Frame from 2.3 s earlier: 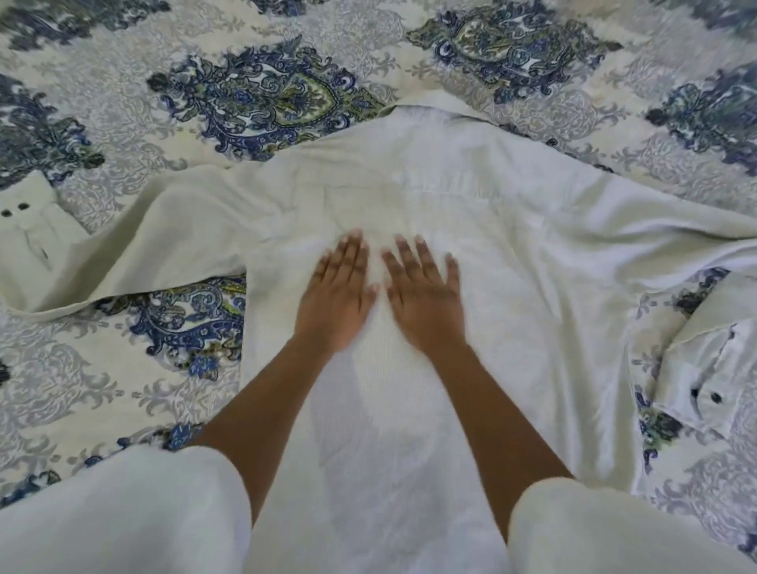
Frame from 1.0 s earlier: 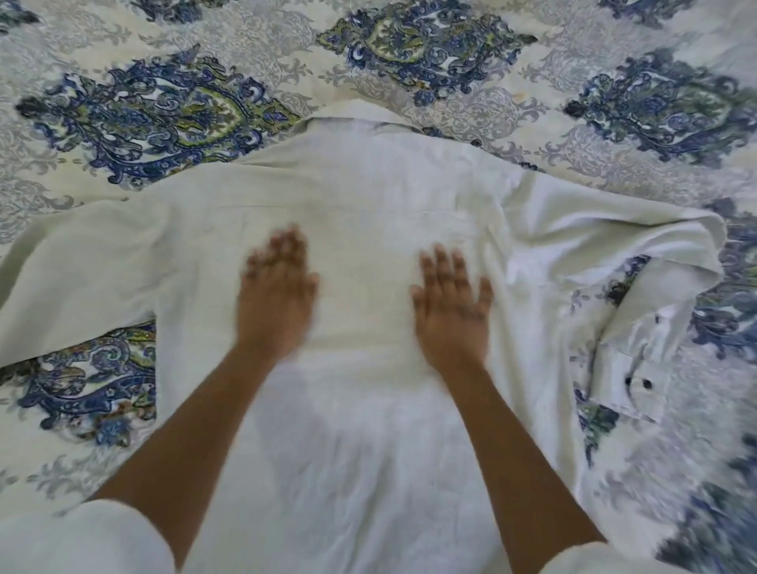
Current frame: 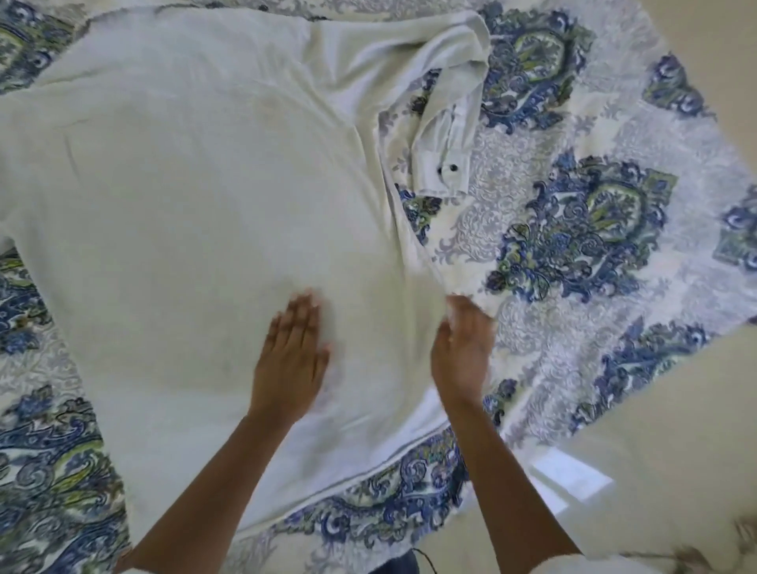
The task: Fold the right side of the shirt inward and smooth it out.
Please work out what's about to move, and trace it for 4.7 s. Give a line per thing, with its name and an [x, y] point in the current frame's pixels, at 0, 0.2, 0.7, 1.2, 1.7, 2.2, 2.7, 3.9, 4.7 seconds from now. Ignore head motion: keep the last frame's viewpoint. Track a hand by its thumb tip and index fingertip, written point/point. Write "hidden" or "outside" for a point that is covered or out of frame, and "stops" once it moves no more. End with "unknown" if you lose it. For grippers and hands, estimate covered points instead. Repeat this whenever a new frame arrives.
white long-sleeved shirt: [231, 249] [232, 235] [244, 237] [254, 236] [270, 235] [271, 233] [263, 238] [236, 250] [227, 223]
left hand: [323, 336]/[308, 304] [392, 371]/[388, 341] [429, 444]/[441, 403] [460, 422]/[465, 382] [487, 385]/[485, 388] [456, 417]/[463, 399] [444, 416]/[434, 390] [344, 228]/[328, 191] [276, 125]/[242, 95]
right hand: [445, 322]/[448, 298] [475, 363]/[477, 335] [501, 402]/[493, 357] [509, 381]/[499, 375] [494, 385]/[502, 366] [507, 383]/[499, 370] [507, 382]/[504, 364] [418, 246]/[426, 221] [353, 76]/[350, 65]

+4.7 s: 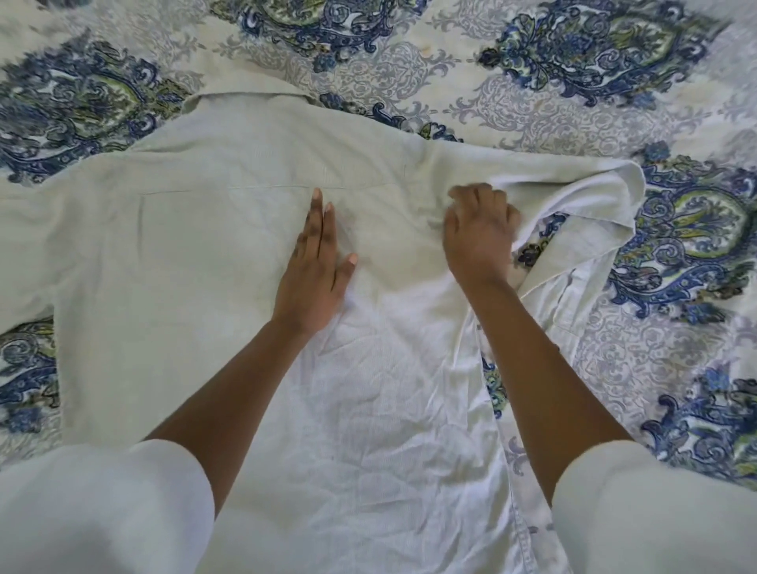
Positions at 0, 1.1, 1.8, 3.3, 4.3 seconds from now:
white long-sleeved shirt: [266, 349] [268, 335] [258, 358] [277, 372] [336, 300]
left hand: [353, 250]/[326, 206] [326, 187]/[333, 157] [374, 349]/[370, 307] [472, 310]/[471, 283] [438, 146]/[429, 136]
right hand: [458, 209]/[458, 193] [375, 227]/[363, 200] [457, 363]/[464, 318] [563, 313]/[566, 331] [683, 124]/[684, 113]

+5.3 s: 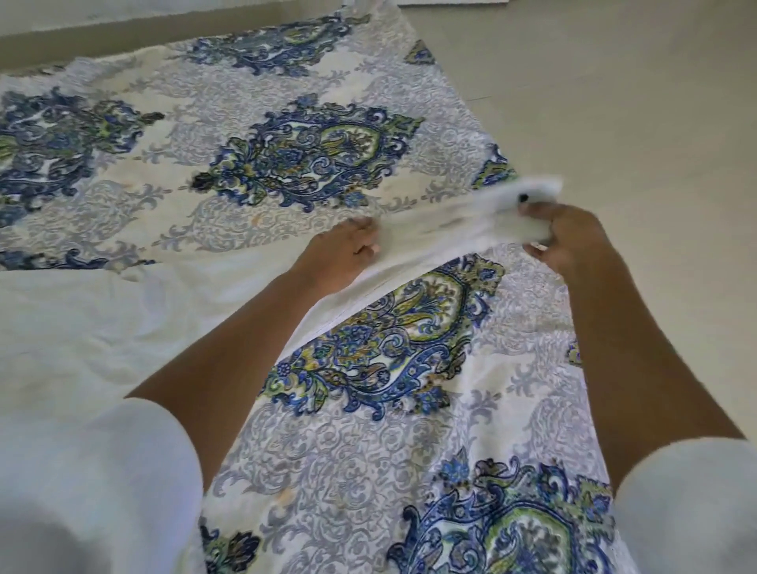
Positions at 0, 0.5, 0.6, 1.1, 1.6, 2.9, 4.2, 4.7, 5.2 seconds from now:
white long-sleeved shirt: [71, 367] [118, 325] [121, 326] outside outside outside outside [97, 381] [120, 368]
left hand: [370, 244]/[377, 225] [380, 219]/[375, 219] [386, 219]/[381, 221] [116, 300]/[97, 267] [85, 270]/[80, 266] [127, 326]/[114, 283] [226, 295]/[208, 259] [371, 268]/[361, 227] [370, 265]/[362, 227]
right hand: [518, 212]/[531, 207] [543, 231]/[542, 229] [555, 234]/[562, 225] [392, 261]/[411, 233] [274, 258]/[287, 227] [272, 293]/[285, 256] [332, 281]/[339, 247] [487, 254]/[497, 255] [524, 251]/[571, 240]

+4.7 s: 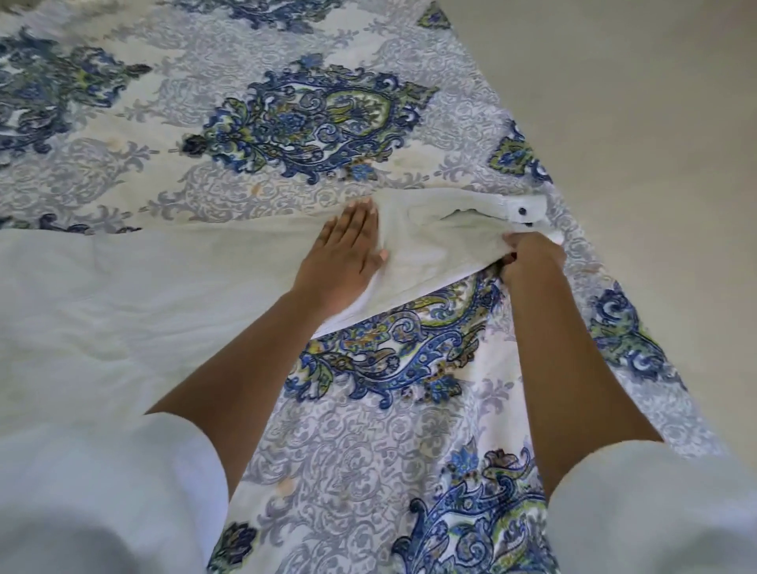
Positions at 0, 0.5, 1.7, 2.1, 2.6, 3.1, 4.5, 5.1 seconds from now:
white long-sleeved shirt: [77, 361] [102, 347] [13, 435] outside outside outside outside outside
left hand: [379, 247]/[369, 203] [379, 244]/[370, 203] [290, 323]/[278, 283] [249, 371]/[250, 332] [205, 381]/[218, 365] [191, 403]/[205, 372] outside outside
right hand: [502, 237]/[512, 238] [540, 236]/[591, 226] [349, 293]/[352, 249] [318, 325]/[334, 280] [368, 334]/[369, 329] [366, 345]/[357, 330] outside outside

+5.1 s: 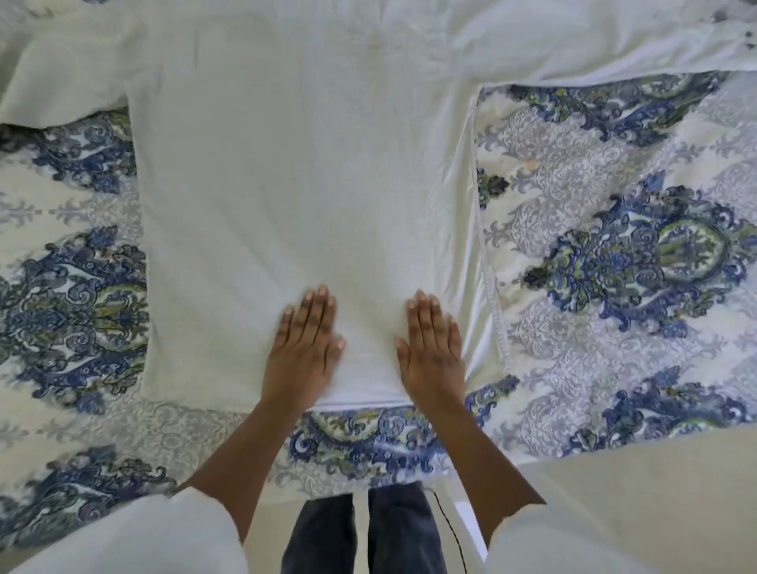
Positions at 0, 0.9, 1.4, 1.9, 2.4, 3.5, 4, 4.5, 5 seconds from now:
white long-sleeved shirt: [307, 166] [309, 206] [311, 227] [312, 231] [316, 230] [306, 221] [291, 218] [293, 215] [296, 212]
left hand: [337, 337]/[325, 298] [312, 419]/[302, 417] [331, 404]/[330, 403] [345, 414]/[347, 409] [339, 423]/[351, 423] [154, 418]/[152, 400] [164, 397]/[158, 386] [150, 394]/[146, 394] [142, 413]/[146, 416]
right hand: [404, 337]/[419, 302] [362, 414]/[365, 407] [362, 404]/[362, 404] [350, 417]/[350, 417] [345, 412]/[349, 417] [311, 414]/[304, 418] [305, 406]/[304, 410] [308, 398]/[316, 400] [317, 418]/[325, 422]

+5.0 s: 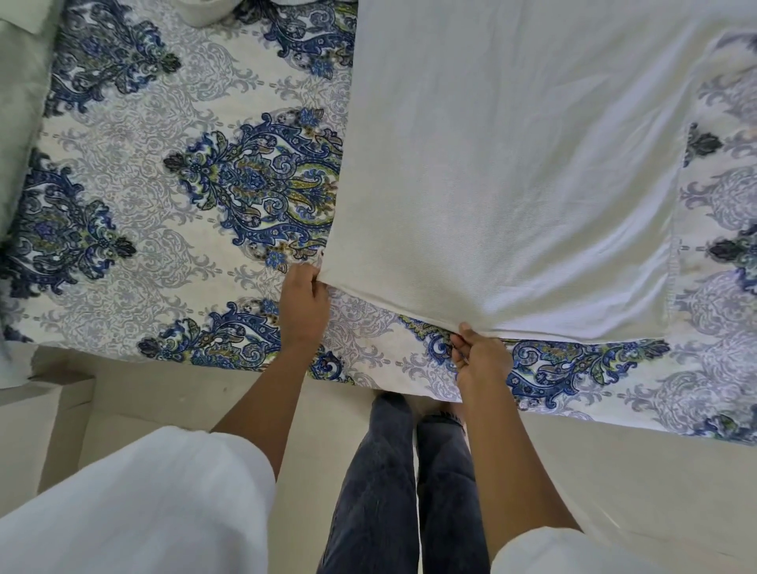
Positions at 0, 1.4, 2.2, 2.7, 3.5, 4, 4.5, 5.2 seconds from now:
white long-sleeved shirt: [515, 118] [543, 102] [561, 104] [558, 111] [546, 125] [541, 122] [537, 125] [539, 100]
left hand: [316, 278]/[317, 282] [613, 337]/[629, 323] [602, 349]/[622, 334] [609, 365]/[625, 350] [601, 340]/[618, 349] [569, 345]/[578, 349] [491, 334]/[498, 341] [512, 364]/[524, 336]
right hand: [457, 328]/[467, 332] [648, 348]/[658, 331] [658, 351]/[650, 345] [689, 345]/[682, 339] [676, 345]/[674, 337] [675, 348]/[671, 341] [674, 345]/[669, 337] [670, 352]/[668, 351]

